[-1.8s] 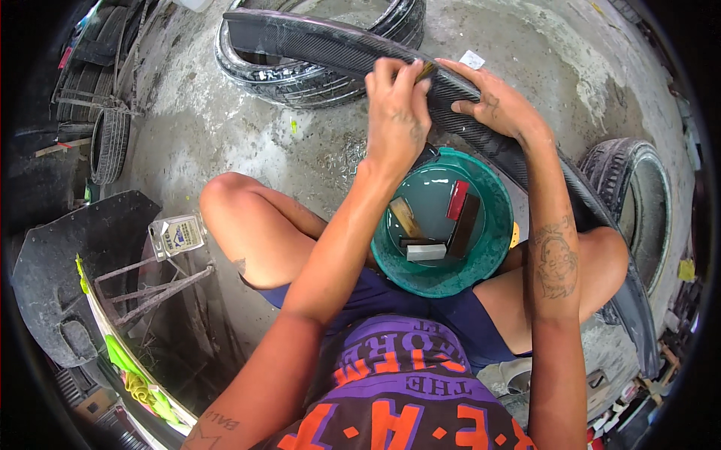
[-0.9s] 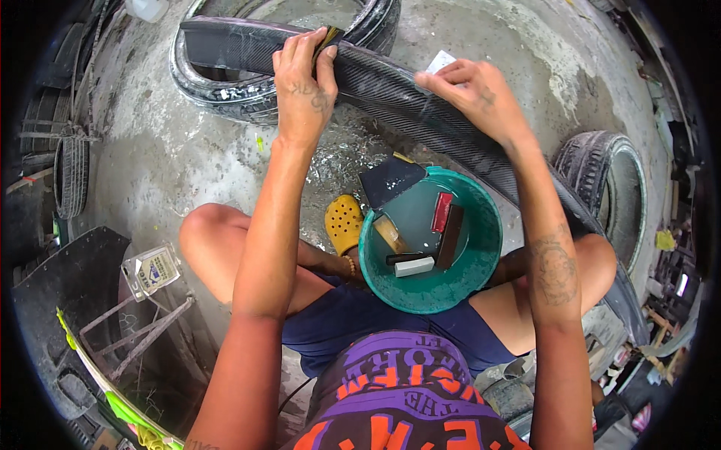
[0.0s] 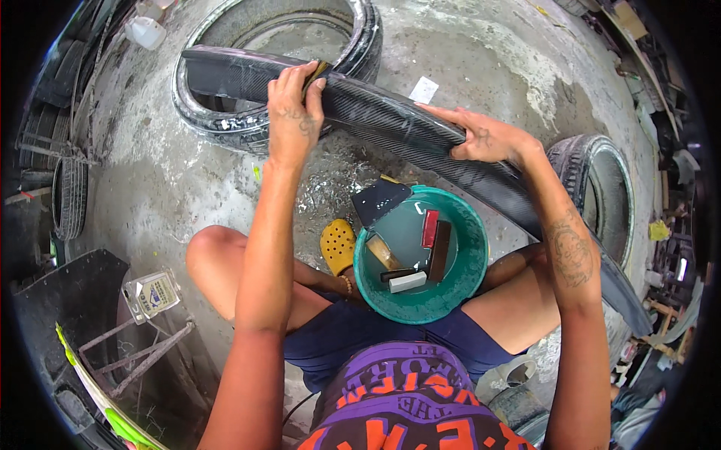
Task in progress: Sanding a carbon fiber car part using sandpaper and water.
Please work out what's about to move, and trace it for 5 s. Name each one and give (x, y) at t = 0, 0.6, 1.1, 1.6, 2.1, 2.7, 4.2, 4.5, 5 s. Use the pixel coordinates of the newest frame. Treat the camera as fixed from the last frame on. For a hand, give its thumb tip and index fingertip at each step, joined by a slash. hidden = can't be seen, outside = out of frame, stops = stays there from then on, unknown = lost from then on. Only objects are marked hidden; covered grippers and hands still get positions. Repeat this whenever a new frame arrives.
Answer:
long black carbon fiber spoiler: (445, 146) (486, 166) (432, 138) (426, 136) (450, 145) (463, 149) (460, 151) (446, 143) (401, 127)
small sanding block wrapped in sandpaper: (317, 72) (305, 91) (311, 95) (293, 27) (291, 29) (290, 30) (287, 29) (288, 28) (296, 25)
left hand: (318, 80)/(317, 63) (311, 92)/(310, 78) (317, 101)/(312, 85) (298, 37)/(296, 29) (292, 35)/(290, 24) (291, 36)/(288, 23) (289, 32)/(286, 22) (290, 35)/(288, 24) (299, 33)/(292, 23)
right hand: (457, 156)/(418, 105) (461, 155)/(417, 110) (409, 147)/(394, 107) (416, 160)/(395, 125) (396, 255)/(402, 256) (356, 153)/(344, 119) (507, 202)/(485, 166) (484, 191)/(463, 150) (427, 143)/(406, 105)

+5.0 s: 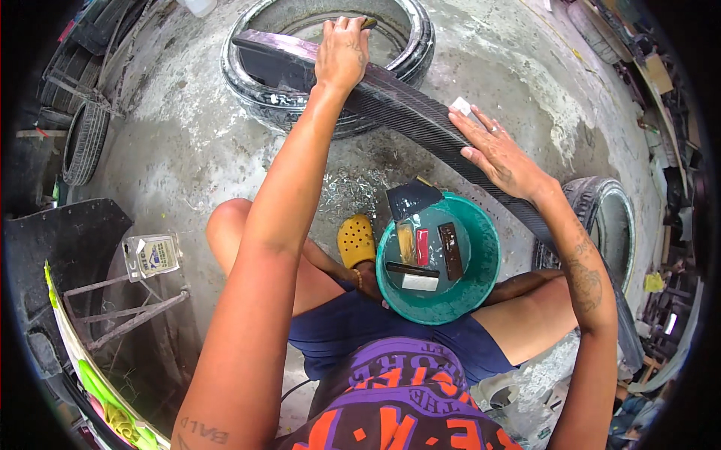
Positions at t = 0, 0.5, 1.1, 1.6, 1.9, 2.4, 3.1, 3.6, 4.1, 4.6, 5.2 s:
long black carbon fiber spoiler: (445, 135) (467, 146) (484, 158) (463, 141) (429, 126) (403, 112) (434, 129) (455, 142) (442, 137) (444, 132) (433, 130)
small sanding block wrapped in sandpaper: (365, 22) (366, 21) (360, 23) (359, 22) (336, 8) (318, 15) (313, 17) (413, 159) (367, 145) (327, 135) (276, 90)
left hand: (367, 31)/(361, 20) (367, 27)/(364, 16) (361, 27)/(358, 15) (364, 31)/(359, 21) (340, 17)/(336, 6) (320, 20)/(318, 12) (314, 22)/(311, 13) (399, 161)/(408, 146) (429, 253)/(428, 252) (338, 149)/(331, 117) (307, 94)/(306, 47)
right hand: (466, 154)/(453, 117) (512, 180)/(506, 144) (500, 177)/(502, 133) (473, 162)/(477, 114) (438, 138)/(430, 103) (393, 120)/(370, 80) unknown

